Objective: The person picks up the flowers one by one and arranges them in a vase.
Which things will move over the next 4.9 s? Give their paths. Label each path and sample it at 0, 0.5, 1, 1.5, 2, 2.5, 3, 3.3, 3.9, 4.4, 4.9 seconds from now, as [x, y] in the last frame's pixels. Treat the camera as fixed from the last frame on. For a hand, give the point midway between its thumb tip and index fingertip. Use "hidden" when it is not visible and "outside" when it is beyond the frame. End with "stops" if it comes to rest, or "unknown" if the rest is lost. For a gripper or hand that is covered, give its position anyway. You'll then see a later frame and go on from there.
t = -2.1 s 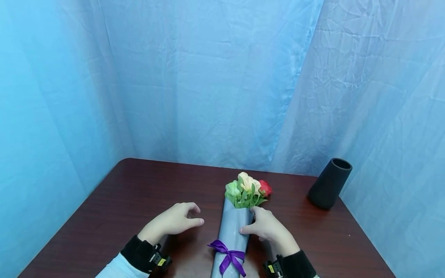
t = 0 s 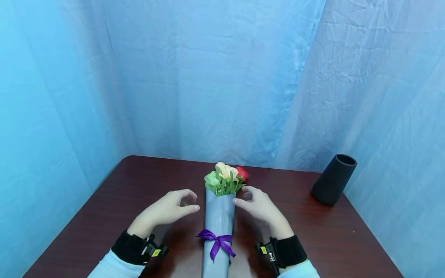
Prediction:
left hand: [200, 203] [200, 202] [200, 217] [201, 225] [203, 232] [203, 239] [202, 242] [202, 243] [202, 243] [202, 241] [202, 237]
right hand: [239, 193] [240, 193] [241, 208] [231, 233] [224, 247] [222, 250] [216, 251] [215, 253] [215, 251] [222, 250] [228, 244]

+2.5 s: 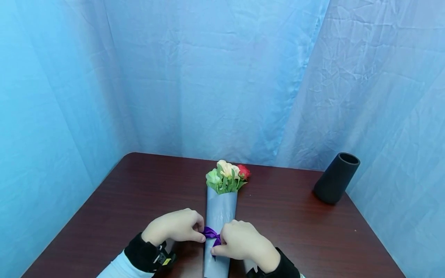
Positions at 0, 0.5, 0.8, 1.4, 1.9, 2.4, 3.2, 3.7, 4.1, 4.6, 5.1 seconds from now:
left hand: [204, 237] [203, 240] [203, 241] [203, 241] [203, 240] [204, 235] [208, 225] [207, 225] [207, 225] [211, 226] [207, 225]
right hand: [224, 249] [217, 249] [217, 251] [217, 250] [223, 249] [229, 242] [223, 229] [223, 235] [226, 232] [224, 228] [229, 227]

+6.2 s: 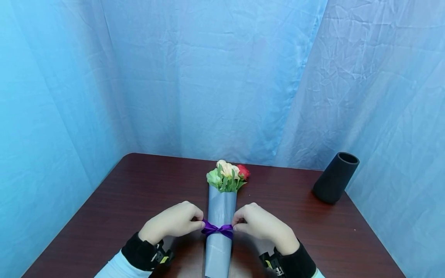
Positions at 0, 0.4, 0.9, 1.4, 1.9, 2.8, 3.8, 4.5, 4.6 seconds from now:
left hand: [202, 227] [202, 226] [201, 225] [199, 224] [197, 223] [193, 220] [190, 221] [186, 216] [185, 215]
right hand: [235, 227] [238, 228] [240, 228] [244, 228] [247, 228] [252, 225] [257, 224] stops

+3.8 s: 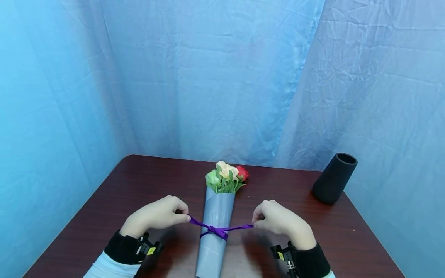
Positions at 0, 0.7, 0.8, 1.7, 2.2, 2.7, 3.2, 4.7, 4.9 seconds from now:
left hand: [188, 221] [184, 217] [184, 216] [175, 209] [168, 204] [159, 205] [156, 210] [170, 181] [177, 186]
right hand: [256, 225] [258, 224] [258, 224] [262, 219] [267, 218] [273, 225] [275, 232] [274, 185] [267, 188]

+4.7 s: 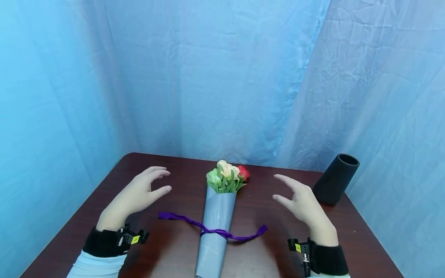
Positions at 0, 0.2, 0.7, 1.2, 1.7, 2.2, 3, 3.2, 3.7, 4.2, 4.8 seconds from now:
left hand: [171, 180] [178, 185] [188, 197] [196, 211] [202, 228] [205, 234] [210, 238] [210, 238] [210, 238] [204, 234] [206, 230]
right hand: [275, 185] [268, 188] [254, 198] [243, 210] [231, 225] [227, 233] [222, 238] [222, 239] [222, 239] [228, 234] [227, 233]

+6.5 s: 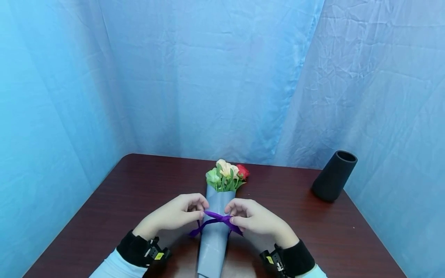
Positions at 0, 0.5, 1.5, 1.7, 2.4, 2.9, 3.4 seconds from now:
purple satin ribbon: [218, 219] [221, 217] [217, 212] [219, 207] [230, 236] stops
left hand: [208, 211] [203, 209] [192, 199] [188, 196] [170, 197] [159, 204] [155, 208]
right hand: [230, 217] [235, 217] [245, 215] [246, 214] [257, 220] [270, 224] [286, 228]

